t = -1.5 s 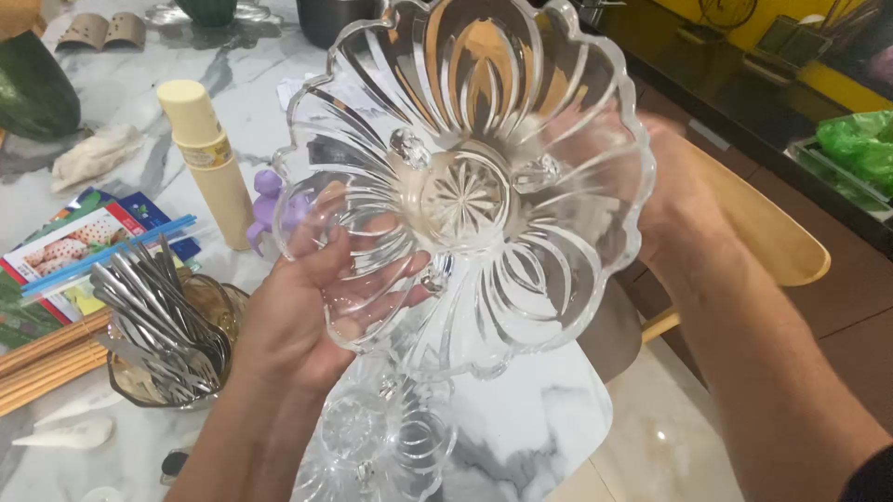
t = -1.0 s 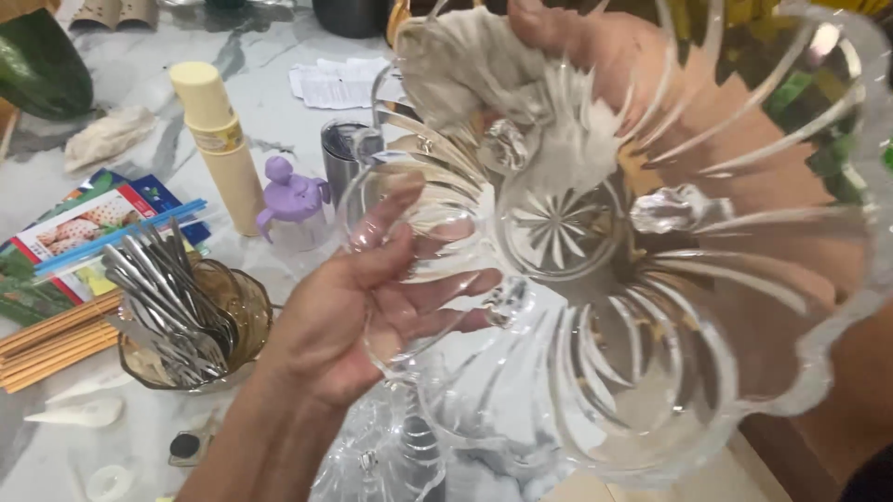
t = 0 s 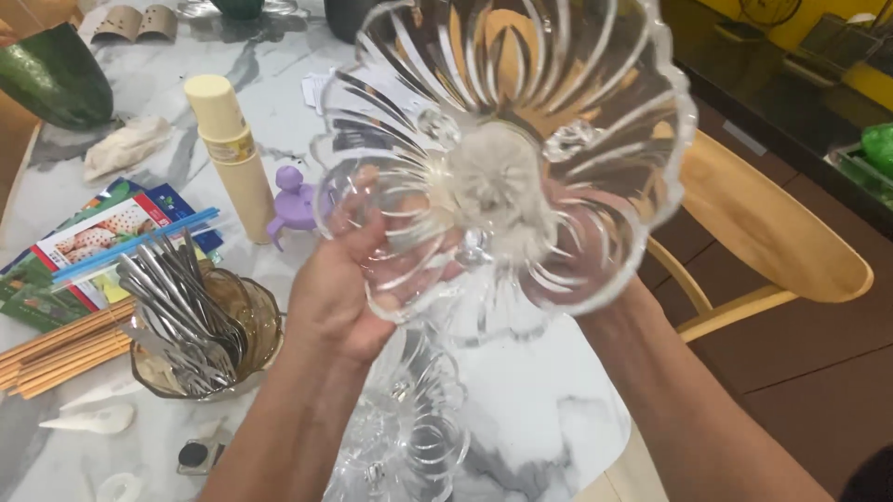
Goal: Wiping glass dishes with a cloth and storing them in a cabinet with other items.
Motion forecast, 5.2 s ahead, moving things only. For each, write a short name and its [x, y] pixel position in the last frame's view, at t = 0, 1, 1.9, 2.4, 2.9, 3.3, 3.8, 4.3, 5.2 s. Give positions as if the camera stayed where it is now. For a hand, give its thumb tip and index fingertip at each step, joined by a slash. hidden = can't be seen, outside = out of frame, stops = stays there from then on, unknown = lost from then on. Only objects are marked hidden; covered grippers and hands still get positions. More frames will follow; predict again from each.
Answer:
clear scalloped glass bowl: [498, 160] [471, 185] [481, 272] [362, 257] [515, 371] [715, 501] outside outside outside
off-white wiping cloth: [495, 188] [549, 194] [504, 208] [374, 450] [374, 450] [374, 450] hidden hidden hidden
left hand: [373, 217]/[375, 177] [367, 238]/[361, 207] [356, 273]/[365, 248] [248, 281]/[253, 256] [411, 356]/[412, 314] [633, 452]/[623, 411] outside outside outside
right hand: [551, 169]/[493, 162] [590, 146]/[542, 135] [536, 156]/[492, 171] [449, 352]/[425, 320] [597, 447]/[569, 429] outside outside outside outside

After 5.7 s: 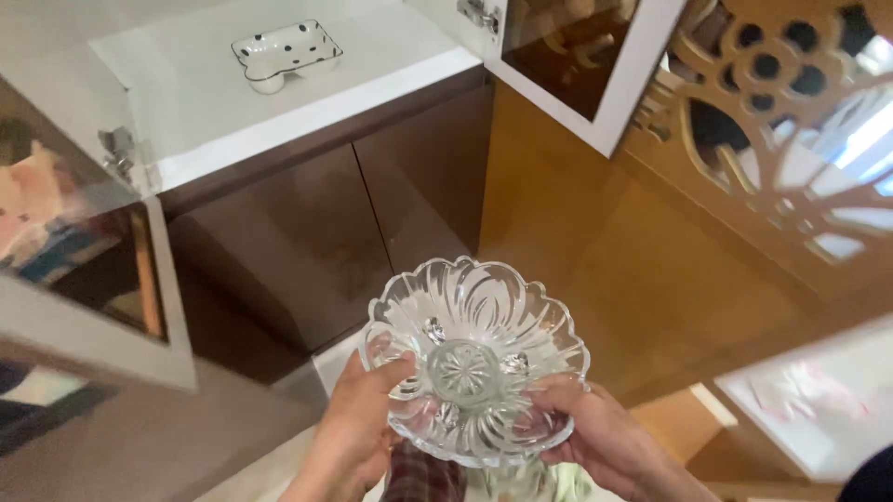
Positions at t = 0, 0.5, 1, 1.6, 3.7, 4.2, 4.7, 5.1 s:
clear scalloped glass bowl: [470, 365] [404, 105] [383, 0] outside hidden hidden hidden hidden
left hand: [407, 353]/[402, 338] [343, 99]/[355, 100] [361, 22]/[365, 31] [362, 10]/[361, 14] unknown
right hand: [537, 391]/[524, 403] [458, 127]/[452, 142] [421, 18]/[419, 31] [409, 3]/[407, 18] [340, 383]/[352, 383] outside outside unknown

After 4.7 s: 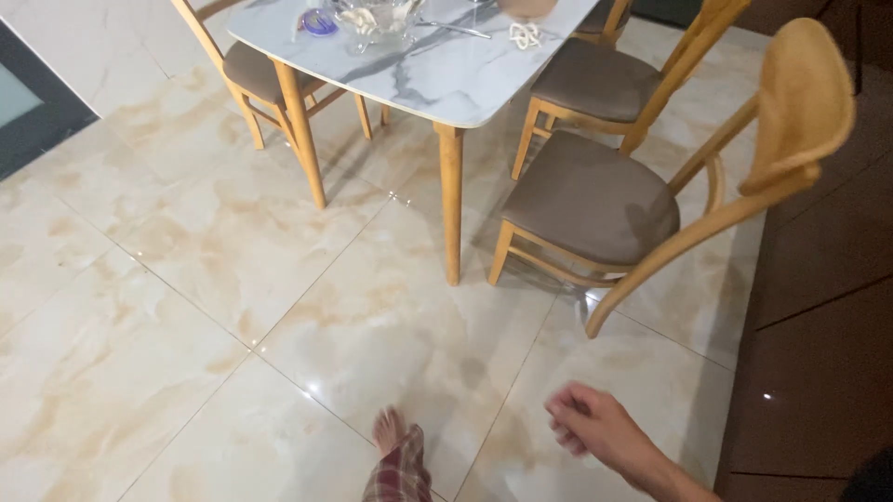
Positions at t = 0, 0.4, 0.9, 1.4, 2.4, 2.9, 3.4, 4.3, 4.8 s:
clear scalloped glass bowl: [374, 17] [374, 17] [374, 17] [374, 17] [394, 9] [394, 10] [395, 14] [407, 20] outside
off-white wiping cloth: [363, 20] [363, 20] [363, 20] outside outside [356, 3] outside outside outside
right hand: [553, 405]/[552, 415] [340, 216]/[340, 226] [305, 67]/[302, 74] [354, 15]/[366, 2] outside [356, 9]/[358, 8] outside outside outside

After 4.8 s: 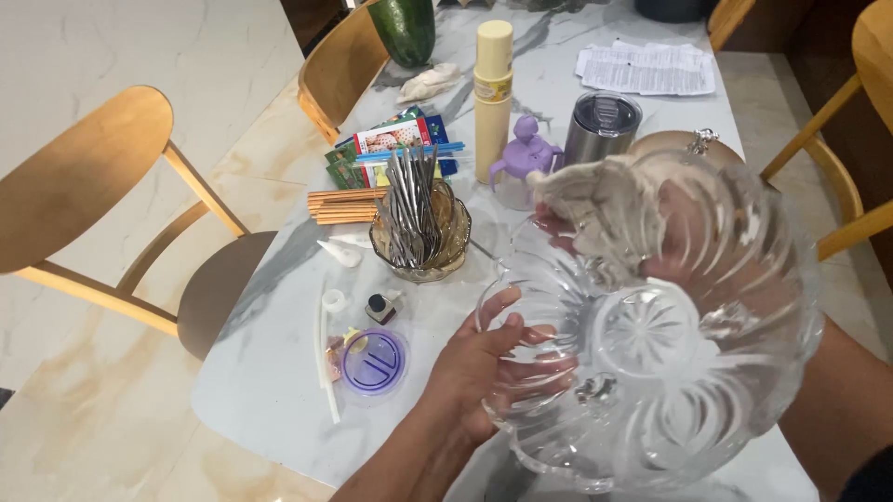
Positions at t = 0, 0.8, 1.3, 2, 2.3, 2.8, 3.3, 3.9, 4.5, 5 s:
clear scalloped glass bowl: [645, 328] [597, 211] [608, 139] [587, 192] [603, 206] [585, 148] [585, 184] [608, 131] [560, 97] [529, 48]
off-white wiping cloth: [614, 209] [707, 169] [634, 282] [669, 179] [625, 179] [599, 229] [648, 264] [679, 208] [738, 91] [554, 196]
left hand: [516, 317]/[514, 299] [474, 229]/[468, 212] [480, 193]/[473, 172] [524, 271]/[527, 243] [542, 270]/[562, 268] [487, 214]/[479, 193] [471, 178]/[456, 142] [532, 255]/[489, 241] [416, 148]/[442, 123] [382, 131]/[401, 88]
right hand: [566, 234]/[539, 200] [783, 137]/[726, 143] [692, 244]/[656, 225] [670, 101]/[640, 72] [628, 134]/[598, 117] [646, 197]/[598, 190] [655, 231]/[648, 208] [693, 190]/[694, 165] outside [661, 127]/[552, 120]

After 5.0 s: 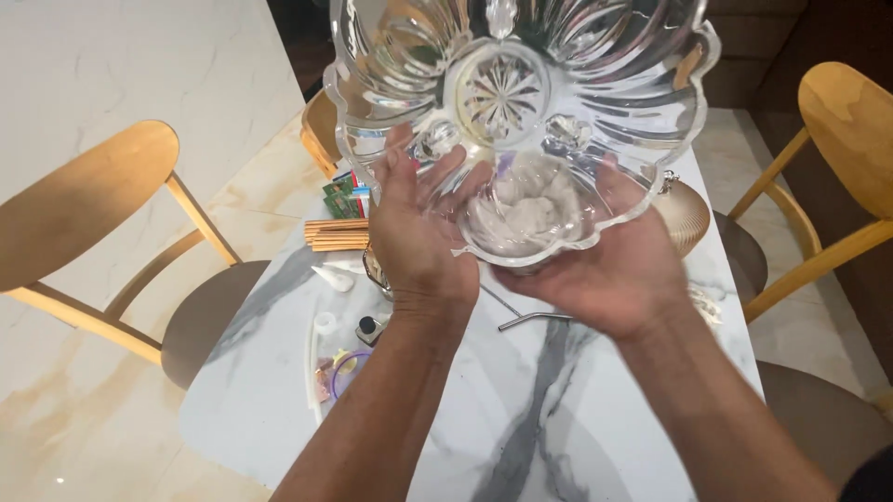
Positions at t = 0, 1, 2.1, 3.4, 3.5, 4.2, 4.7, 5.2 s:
clear scalloped glass bowl: [509, 95] [566, 163] [582, 217] [488, 181] [492, 187] [588, 403] [579, 404] [603, 351]
off-white wiping cloth: [527, 206] [613, 205] [589, 210] [598, 280] [613, 275] [540, 310] [562, 398] [583, 404]
left hand: [387, 156]/[403, 123] [422, 204]/[445, 184] [444, 254]/[471, 241] [363, 216]/[387, 196] [362, 225]/[387, 202] [478, 309]/[491, 318] [460, 333]/[487, 315] [431, 303]/[462, 282]
right hand: [615, 158]/[528, 151] [633, 149]/[578, 163] [595, 164]/[534, 176] [604, 222]/[561, 223] [630, 211]/[585, 223] [518, 255]/[452, 278] [582, 337]/[509, 355] [629, 411]/[524, 406]

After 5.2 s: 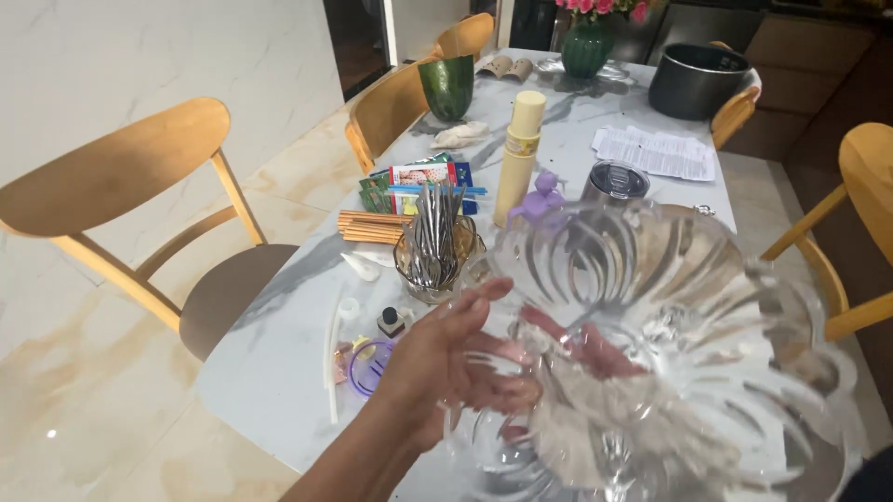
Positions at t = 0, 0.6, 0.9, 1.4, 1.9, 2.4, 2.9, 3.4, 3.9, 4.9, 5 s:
clear scalloped glass bowl: [642, 376] [596, 261] [560, 267] [542, 263] [594, 301] [565, 263] [532, 264] [545, 278] [519, 186] outside [703, 497]
off-white wiping cloth: [621, 425] [675, 338] [675, 337] [681, 221] [526, 243] [519, 293] [537, 329] [627, 265] [514, 368] [545, 376] [585, 350]
left hand: [474, 306]/[502, 291] [455, 231]/[473, 214] [453, 247]/[470, 236] [476, 226]/[485, 215] [512, 239]/[524, 237] [504, 218]/[518, 219] [486, 211]/[503, 206] [503, 223]/[521, 219] [471, 140]/[488, 131] [541, 370]/[552, 357] [575, 357]/[587, 335]
right hand: [670, 437]/[555, 421] [708, 218]/[610, 237] [704, 274]/[669, 252] [626, 262]/[665, 222] [510, 294]/[514, 253] [516, 349]/[513, 294] [524, 369]/[536, 319] [606, 311]/[603, 285] [496, 369]/[539, 344] outside outside

